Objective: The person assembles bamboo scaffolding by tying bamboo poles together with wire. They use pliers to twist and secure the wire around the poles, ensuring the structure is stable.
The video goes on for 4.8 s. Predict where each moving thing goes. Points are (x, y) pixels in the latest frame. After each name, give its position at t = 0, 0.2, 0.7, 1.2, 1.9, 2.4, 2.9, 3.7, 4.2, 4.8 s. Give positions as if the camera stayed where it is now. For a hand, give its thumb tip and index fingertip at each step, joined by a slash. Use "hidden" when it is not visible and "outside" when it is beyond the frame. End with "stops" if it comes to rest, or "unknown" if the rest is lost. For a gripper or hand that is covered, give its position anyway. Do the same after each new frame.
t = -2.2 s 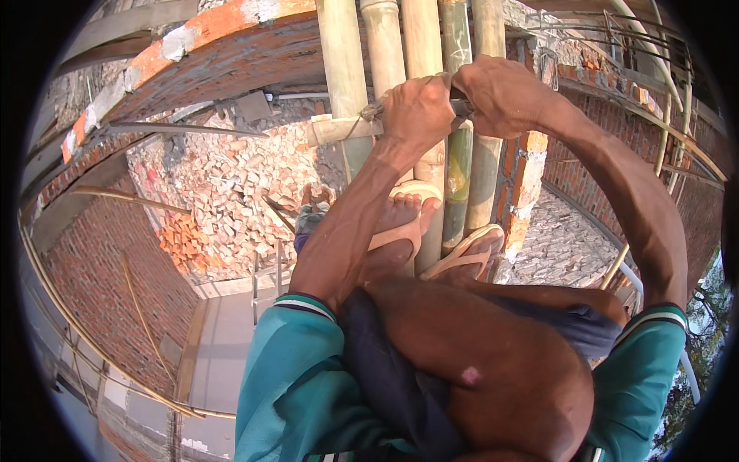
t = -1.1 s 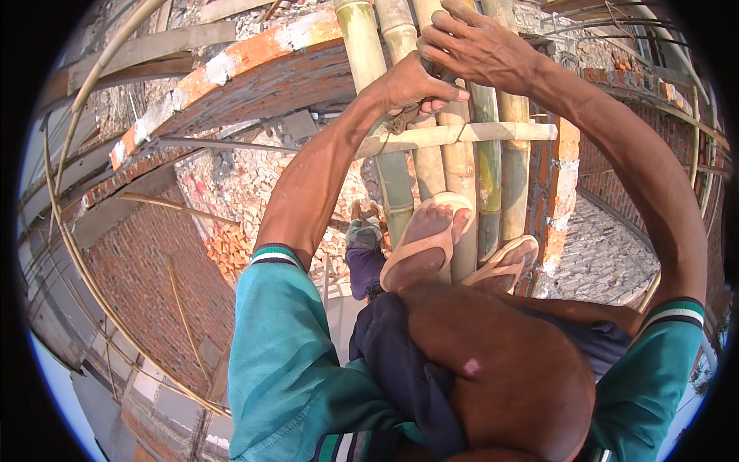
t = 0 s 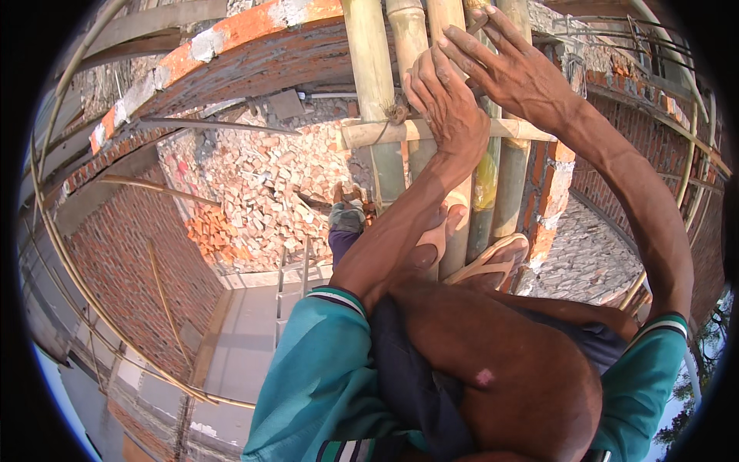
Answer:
metal pliers with orange bands: (434, 81) (432, 72) (427, 75) (424, 74) (426, 80) (431, 82) (441, 87) (431, 71) (420, 95) (426, 91)
left hand: (461, 93)/(436, 47) (465, 87)/(432, 48) (462, 105)/(451, 90) (456, 91)/(441, 77) (449, 99)/(437, 78) (454, 99)/(438, 80) (467, 88)/(449, 68) (475, 74)/(460, 66) (470, 86)/(461, 81) (336, 64)/(329, 72)
right hand: (483, 81)/(449, 46) (479, 68)/(433, 39) (468, 86)/(460, 79) (448, 61)/(437, 46) (458, 69)/(455, 50) (467, 62)/(459, 47) (484, 68)/(481, 60) (452, 52)/(459, 44) (449, 50)/(430, 38) (464, 59)/(452, 40)

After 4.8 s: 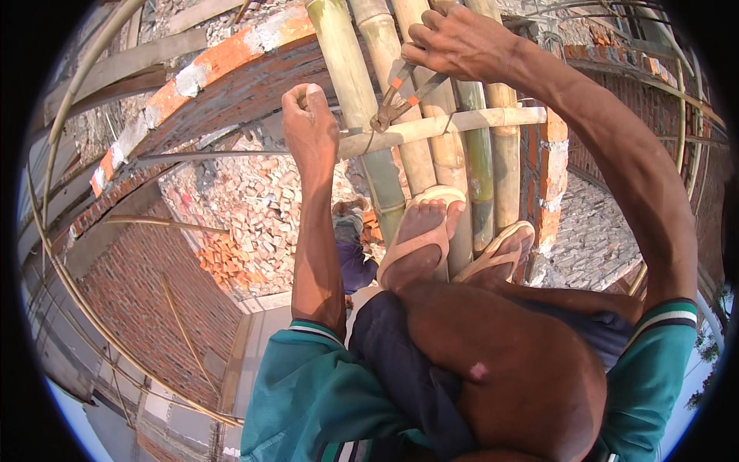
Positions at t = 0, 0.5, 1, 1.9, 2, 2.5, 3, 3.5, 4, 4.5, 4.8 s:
metal pliers with orange bands: (405, 95) (406, 89) (420, 81) (357, 128) (355, 138) (571, 215) (508, 211) (445, 135) stops
length of thin tie wire: hidden hidden hidden hidden hidden outside outside outside outside (470, 210) (475, 214)
left hand: (315, 83)/(311, 90) (346, 114)/(345, 128) (447, 88)/(424, 63) (320, 123)/(330, 120) (325, 128)/(312, 119) (379, 137)/(377, 119) (400, 22)/(397, 2) outside outside (490, 177)/(501, 158) (486, 160)/(495, 151)
right hand: (436, 57)/(421, 41) (454, 64)/(441, 50) (461, 69)/(450, 57) (373, 160)/(372, 158) (374, 174)/(369, 157) (564, 252)/(555, 222) (481, 231)/(494, 199) (443, 180)/(444, 147) (488, 189)/(508, 161) (544, 242)/(550, 222) (527, 284)/(532, 264)

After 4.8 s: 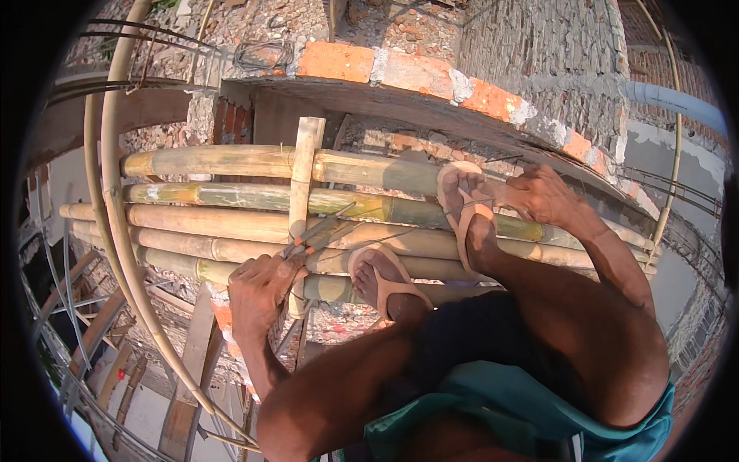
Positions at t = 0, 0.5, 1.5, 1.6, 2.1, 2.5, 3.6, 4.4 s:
length of thin tie wire: (393, 237) (423, 219) (355, 140) (350, 140) hidden hidden (324, 163) (317, 164)
left hand: (304, 271)/(299, 259) (382, 227)/(392, 214) (251, 193)/(238, 182) (253, 193)/(238, 181) (256, 194)/(247, 190) (266, 193)/(254, 181) (323, 172)/(316, 180) (321, 193)/(308, 171)
right hand: (513, 205)/(491, 190) (479, 227)/(462, 214) (361, 143)/(354, 142) (346, 149)/(347, 149) (334, 161)/(334, 160) (332, 158)/(330, 156) (326, 177)/(313, 156) (317, 171)/(298, 165)

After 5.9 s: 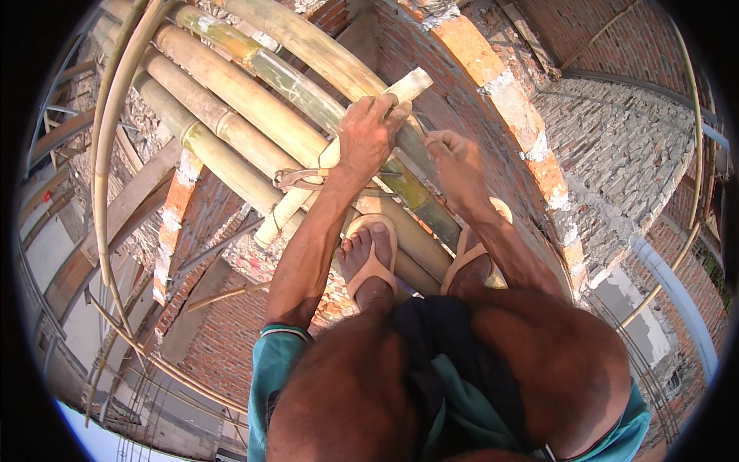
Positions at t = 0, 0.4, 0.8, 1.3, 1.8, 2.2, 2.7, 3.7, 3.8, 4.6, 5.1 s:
metal pliers with orange bands: (318, 179) (318, 179) (318, 179) (318, 179) (318, 179) (318, 179) (318, 179) (470, 79) (471, 83) (454, 121) (459, 137)
length of thin tie wire: (418, 125) (416, 125) (400, 119) (410, 85) (404, 126) (409, 122) (433, 101) (401, 105) (402, 106) (390, 107) (385, 106)
left hand: (394, 119)/(409, 103) (391, 111)/(392, 106) (400, 119)/(395, 113) (405, 106)/(398, 106) (402, 111)/(396, 108) (405, 110)/(399, 104) (414, 114)/(401, 108) (423, 98)/(446, 93) (425, 101)/(448, 97) (421, 100)/(450, 109) (437, 95)/(444, 104)
right hand: (426, 143)/(421, 146) (425, 149)/(420, 150) (406, 127)/(407, 126) (430, 72)/(432, 71) (418, 154)/(426, 158) (417, 131)/(417, 131) (410, 168)/(407, 146) (512, 91)/(492, 65) (511, 95)/(490, 70) (478, 136)/(491, 133) (519, 148)/(500, 158)

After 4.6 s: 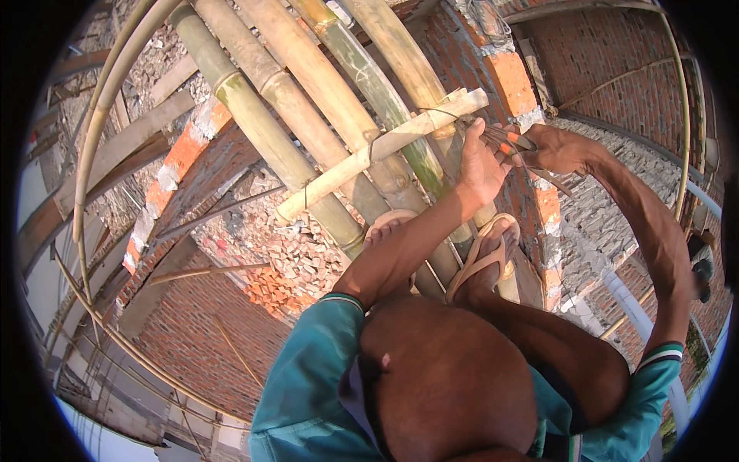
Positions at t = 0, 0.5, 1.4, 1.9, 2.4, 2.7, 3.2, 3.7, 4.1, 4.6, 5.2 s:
metal pliers with orange bands: (508, 143) (512, 157) (514, 147) (517, 144) (516, 151) (516, 152) (507, 161) (508, 148) (507, 139) (506, 132) (504, 151)
left hand: (477, 117)/(495, 130) (487, 116)/(491, 125) (489, 104)/(495, 120) (491, 101)/(496, 112) (493, 109)/(495, 117) (490, 110)/(495, 120) (483, 119)/(491, 129) (475, 114)/(493, 127) (478, 107)/(492, 123) (503, 113)/(501, 111) (484, 114)/(500, 125)
right hand: (518, 160)/(525, 160) (554, 177)/(531, 182) (530, 185)/(539, 167) (578, 180)/(581, 148) (581, 215)/(573, 218) (582, 200)/(597, 163) (513, 182)/(520, 186) (509, 176)/(519, 167) (537, 175)/(539, 138) (537, 149)/(537, 142) (553, 191)/(550, 191)

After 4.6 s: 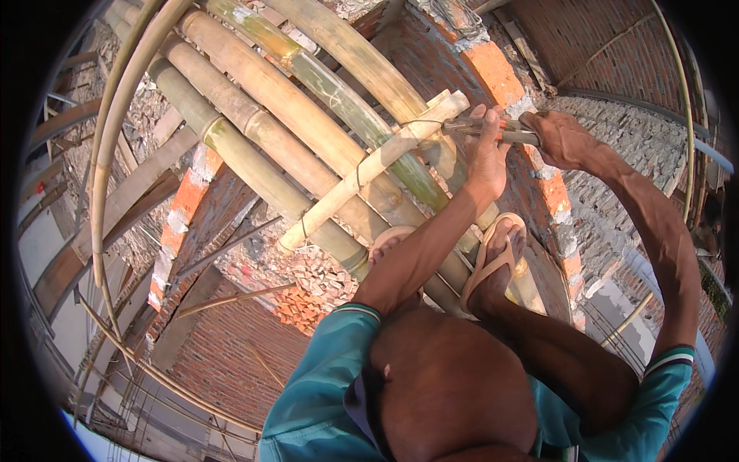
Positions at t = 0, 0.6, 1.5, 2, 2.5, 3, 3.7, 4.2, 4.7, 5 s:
metal pliers with orange bands: (492, 129) (493, 152) (488, 161) (494, 160) (492, 156) (492, 139) (491, 162) (492, 155) (494, 144) (496, 131)
left hand: (485, 110)/(485, 107) (466, 115)/(485, 123) (448, 123)/(492, 124) (446, 117)/(496, 126) (461, 123)/(486, 142) (472, 108)/(490, 124) (464, 121)/(488, 126) (467, 125)/(488, 138) (467, 112)/(485, 131) (465, 103)/(485, 115)
right hand: (530, 141)/(529, 132) (550, 184)/(548, 183) (516, 173)/(526, 169) (507, 154)/(510, 158) (502, 171)/(505, 156) (522, 171)/(518, 137) (504, 177)/(508, 191) (505, 173)/(505, 176) (525, 183)/(530, 144) (531, 136)/(528, 120)

